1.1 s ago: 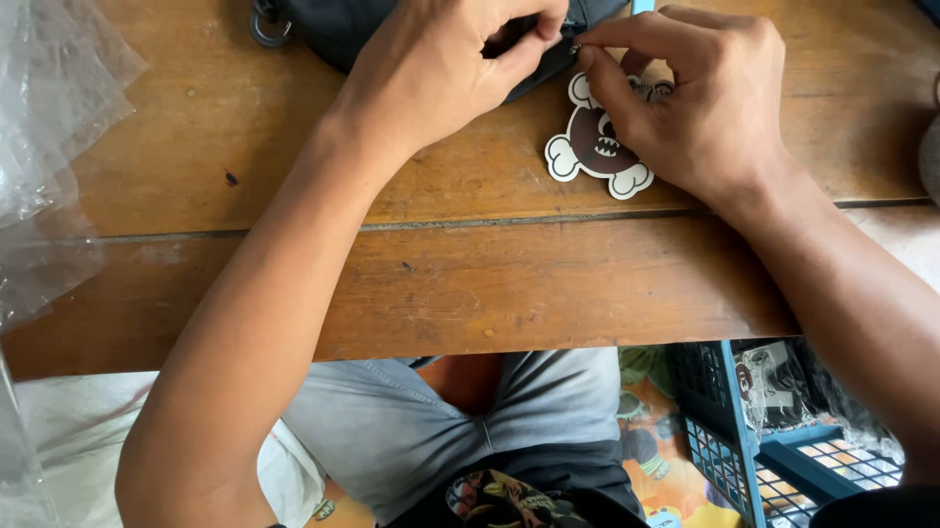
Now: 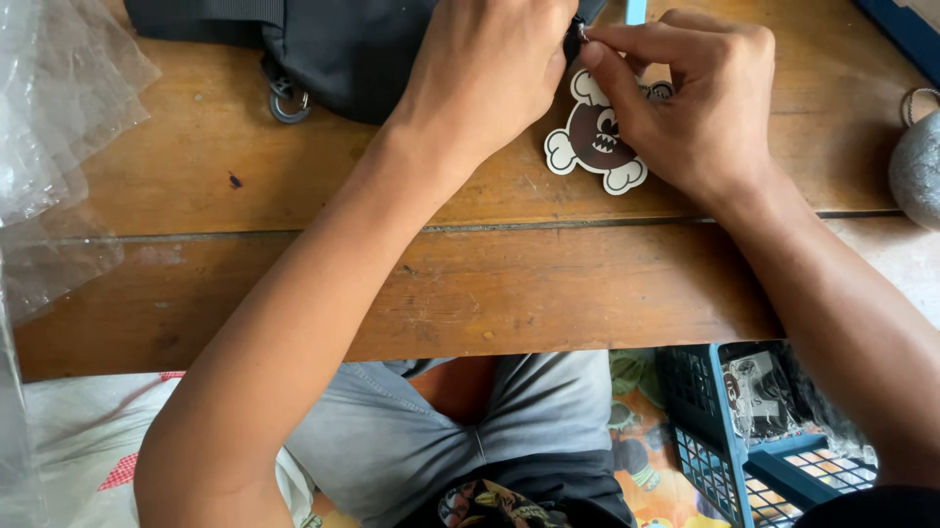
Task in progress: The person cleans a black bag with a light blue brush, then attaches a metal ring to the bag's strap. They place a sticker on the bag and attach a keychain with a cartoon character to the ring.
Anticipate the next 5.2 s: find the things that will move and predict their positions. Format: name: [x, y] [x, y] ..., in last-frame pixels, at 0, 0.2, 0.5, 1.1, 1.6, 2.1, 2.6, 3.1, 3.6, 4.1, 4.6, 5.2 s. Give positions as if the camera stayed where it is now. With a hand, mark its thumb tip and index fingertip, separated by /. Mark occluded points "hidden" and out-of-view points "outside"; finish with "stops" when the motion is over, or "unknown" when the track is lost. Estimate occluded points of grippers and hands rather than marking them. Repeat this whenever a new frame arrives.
black bag: [405, 37] [403, 39] [397, 33] [414, 19] [390, 10] [389, 11] [385, 11] [385, 11] [384, 14] [380, 17] [385, 15] [386, 12]
cartoon skull keychain with ball chain: [599, 136] [600, 132] [595, 137] [603, 143] [572, 123] [559, 122] [559, 121] [577, 120] [581, 118] [584, 120] [580, 122] [589, 119]
right hand: [592, 42]/[592, 48] [588, 39]/[591, 45] [582, 46]/[582, 57] [587, 58]/[585, 64] [565, 33]/[564, 50] [561, 24]/[559, 47] [549, 29]/[549, 31] [542, 38]/[552, 34] [548, 36]/[553, 26] [558, 31]/[553, 24] [556, 23]/[555, 22] [547, 31]/[550, 1]

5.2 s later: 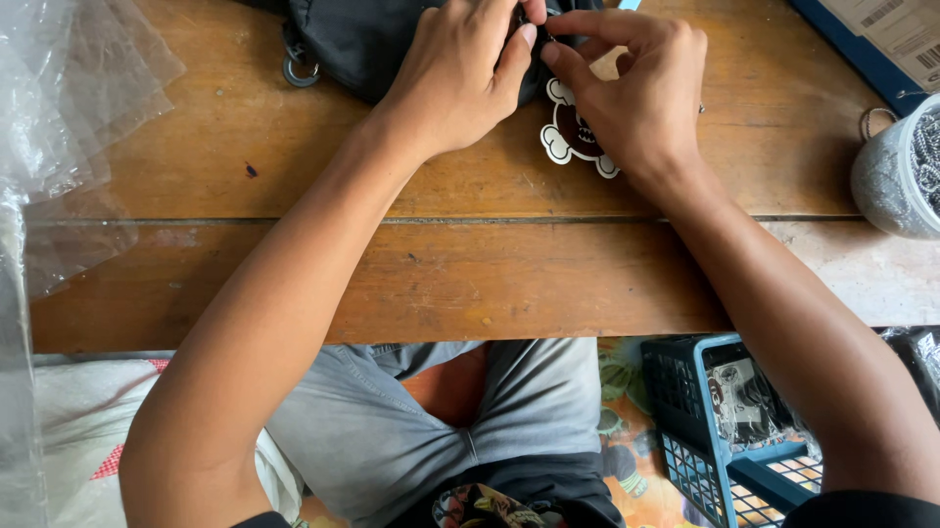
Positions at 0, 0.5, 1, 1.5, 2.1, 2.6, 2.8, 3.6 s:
black bag: [407, 22] [408, 28] [410, 35] [413, 26] outside outside stops
cartoon skull keychain with ball chain: [585, 126] [588, 121] [586, 117] [589, 117] [597, 108] [595, 96] [597, 97] [589, 119]
left hand: [527, 28]/[533, 20] [539, 25]/[543, 24] [540, 28]/[552, 33] [545, 15]/[546, 14] [556, 19]/outside outside outside outside
right hand: [547, 46]/[551, 20] [549, 44]/[552, 43] [555, 45]/[559, 51] [562, 31]/[576, 21] [617, 47]/[596, 12] [593, 60]/[604, 18] [597, 33]/[590, 10] [602, 17]/[596, 32]

